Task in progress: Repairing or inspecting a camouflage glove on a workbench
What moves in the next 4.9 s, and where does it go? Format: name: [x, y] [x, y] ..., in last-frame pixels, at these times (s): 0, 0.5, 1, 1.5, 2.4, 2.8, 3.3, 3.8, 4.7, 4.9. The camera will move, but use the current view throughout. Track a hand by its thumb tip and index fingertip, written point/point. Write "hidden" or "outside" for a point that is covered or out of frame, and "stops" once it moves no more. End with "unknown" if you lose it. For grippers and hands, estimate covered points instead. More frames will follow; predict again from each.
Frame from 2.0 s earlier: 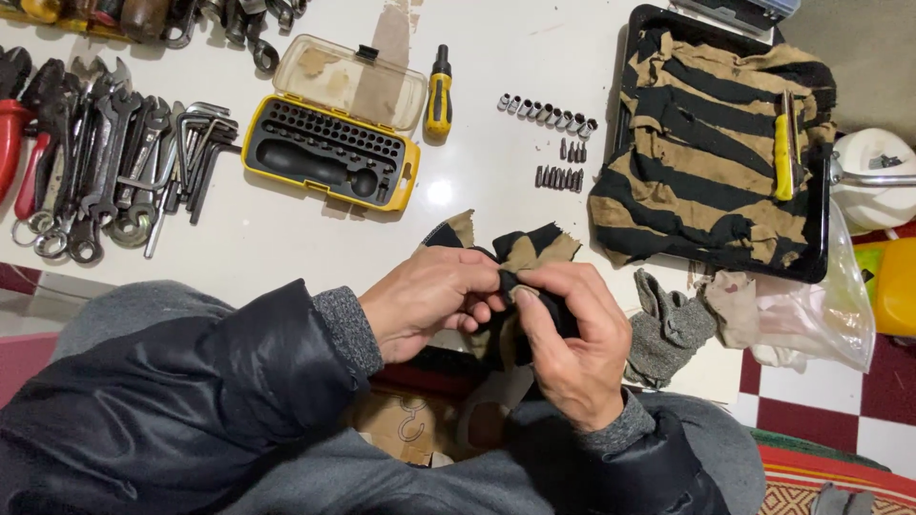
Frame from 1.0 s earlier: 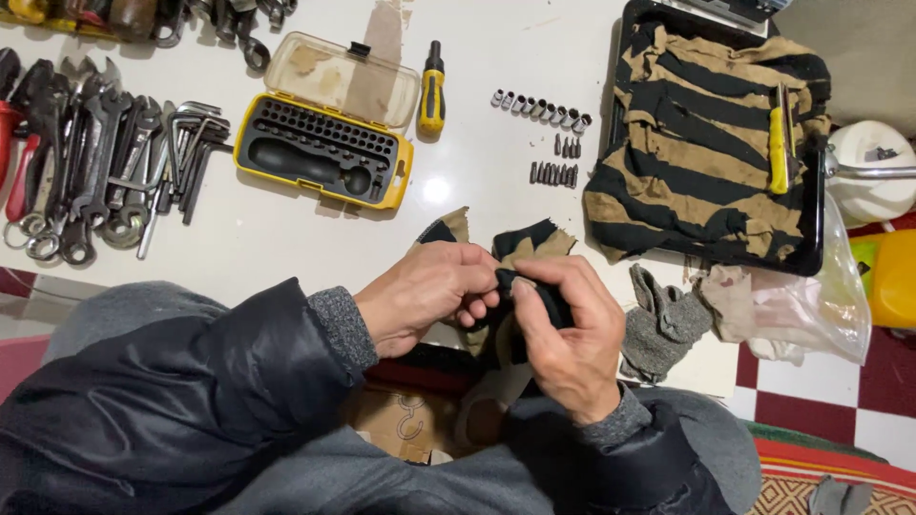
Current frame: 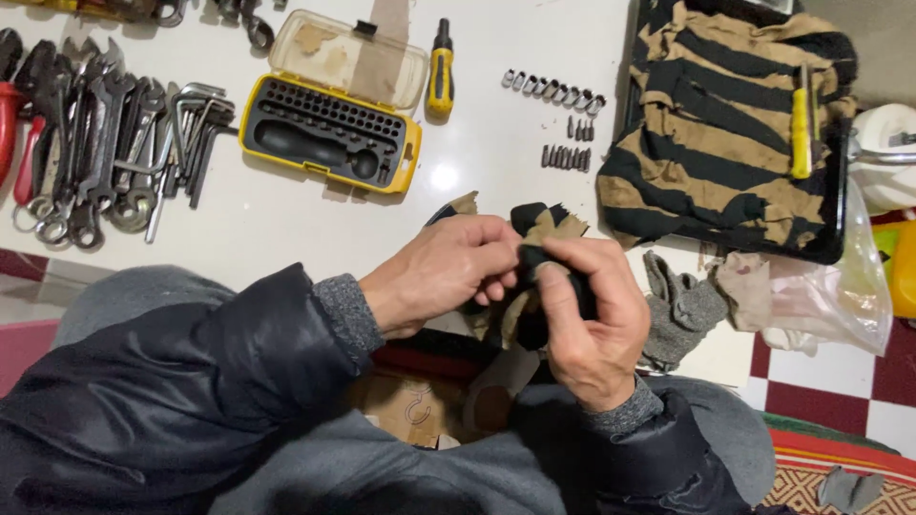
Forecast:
left hand: [518, 252]/[523, 269] [522, 250]/[526, 268] [519, 253]/[523, 265] [518, 251]/[518, 252] [519, 255]/[525, 249] [527, 265]/[534, 257] [516, 259]/[524, 251] [522, 267]/[531, 258] [525, 269]/[532, 263] [528, 273]/[534, 263]
right hand: [545, 264]/[549, 240] [543, 261]/[547, 240] [541, 265]/[545, 240] [533, 267]/[539, 246] [563, 247]/[562, 226] [560, 247]/[561, 230] [545, 255]/[537, 236] [552, 251]/[549, 235] stops

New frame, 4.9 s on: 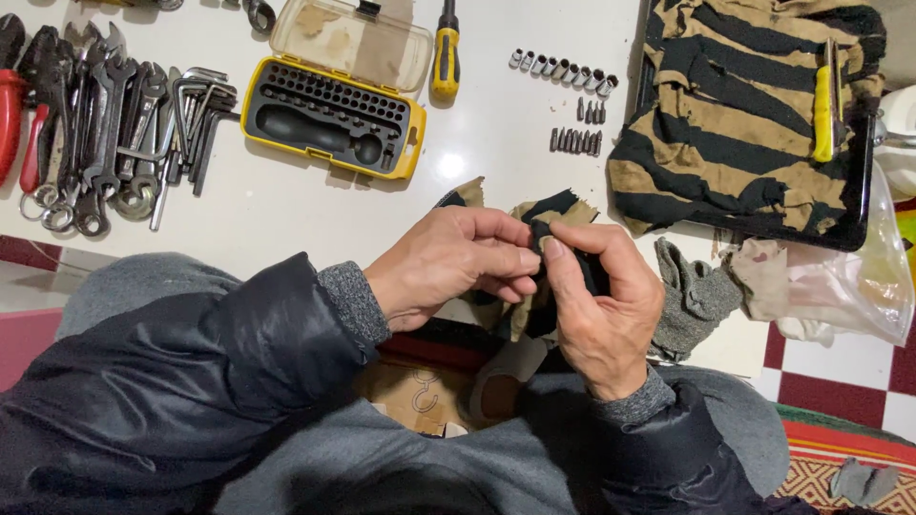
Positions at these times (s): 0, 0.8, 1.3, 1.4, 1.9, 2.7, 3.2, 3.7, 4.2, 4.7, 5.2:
left hand: [534, 259]/[540, 249] [525, 236]/[532, 223] [523, 238]/[536, 230] [527, 248]/[542, 235] [522, 246]/[538, 238] [522, 256]/[524, 233] [522, 249]/[526, 270] [516, 245]/[508, 254] [517, 238]/[518, 268] [512, 249]/[505, 265] [513, 233]/[509, 273]
right hand: [556, 240]/[559, 224] [539, 248]/[543, 232] [543, 242]/[546, 224] [570, 229]/[568, 213] [579, 228]/[580, 207] [556, 246]/[543, 235] [551, 247]/[540, 240] [553, 249]/[536, 245] [543, 256]/[527, 248] [533, 259]/[521, 257] [533, 257]/[519, 257]

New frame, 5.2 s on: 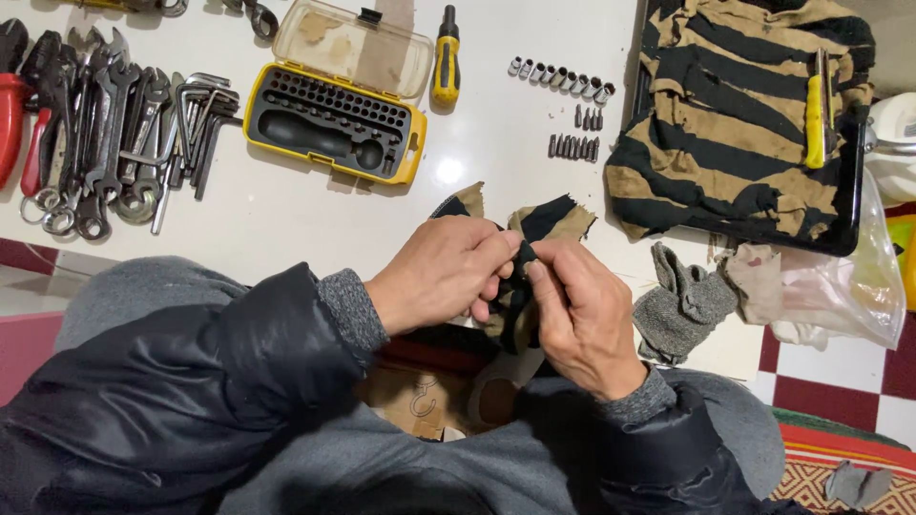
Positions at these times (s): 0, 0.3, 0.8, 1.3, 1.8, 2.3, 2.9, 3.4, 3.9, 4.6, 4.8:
black and tan striped rag: [520, 263] [520, 264] [522, 263] [523, 264] [526, 265] [527, 265] [531, 265] [525, 264] [530, 262] [501, 252] [496, 248]
small metal screwdriver bit: hidden hidden hidden hidden hidden hidden hidden hidden [538, 257] [513, 191] [530, 174]
left hand: [515, 236]/[511, 276] [519, 249]/[509, 260] [520, 241]/[510, 280] [515, 231]/[512, 269] [526, 254]/[509, 264] [515, 238]/[512, 276] [517, 230]/[506, 265] [524, 254]/[514, 270] [528, 261]/[523, 284] [501, 198]/[502, 207] [499, 196]/[496, 201]
right hand: [534, 260]/[520, 260] [543, 267]/[523, 273] [536, 263]/[521, 260] [544, 248]/[525, 239] [550, 256]/[530, 267] [542, 259]/[521, 254] [569, 238]/[544, 236] [547, 254]/[529, 265] [564, 249]/[540, 245] [499, 286]/[486, 265] [496, 288]/[485, 264]

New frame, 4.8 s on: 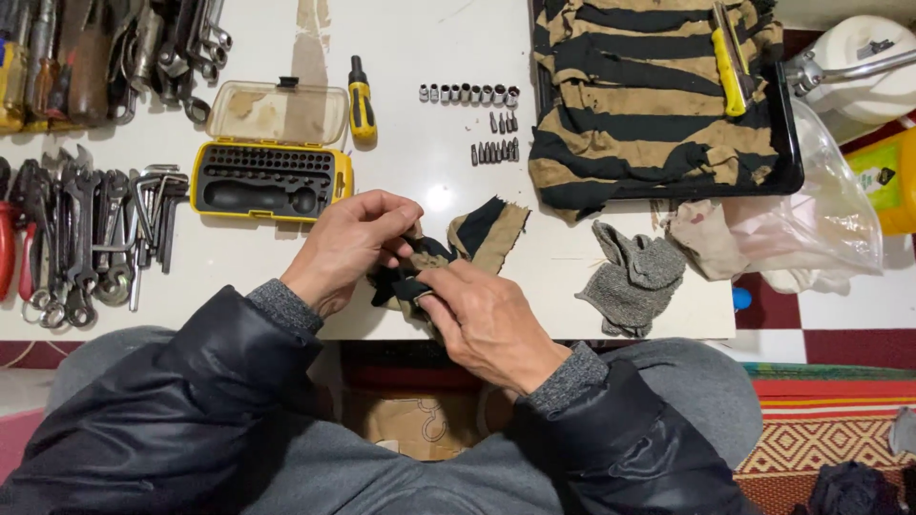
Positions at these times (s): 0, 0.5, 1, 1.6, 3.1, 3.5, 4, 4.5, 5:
small metal screwdriver bit: [427, 188] [459, 151] [485, 121] stops
left hand: [418, 213]/[422, 217] [464, 131]/[451, 139] [480, 118]/[472, 124] [487, 118]/[480, 130] [399, 190]/[391, 227] [372, 234]/[375, 262] [261, 245]/[260, 296] [409, 330]/[408, 278] [408, 303]/[405, 288]
right hand: [424, 296]/[414, 276] [425, 303]/[420, 287] [421, 307]/[422, 295] [425, 301]/[430, 304] [417, 340]/[413, 287] [418, 333]/[412, 283] [417, 326]/[410, 282] [424, 327]/[417, 268] [420, 338]/[414, 271]

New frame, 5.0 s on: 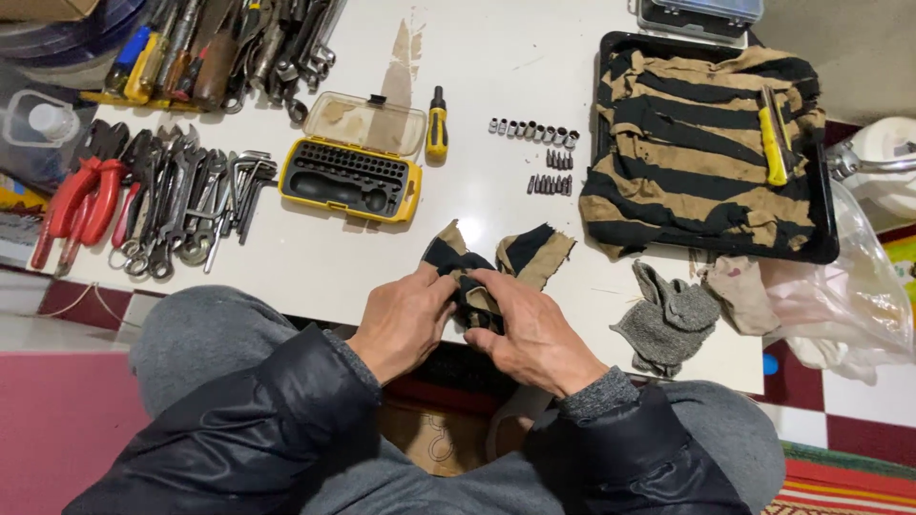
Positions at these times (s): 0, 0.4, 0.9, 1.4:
left hand: [453, 303]/[452, 290] [451, 303]/[437, 313] [426, 302]/[418, 293] [53, 280]/[41, 271]
right hand: [467, 332]/[468, 272] [466, 336]/[464, 278] [473, 367]/[460, 292] [486, 353]/[467, 285]

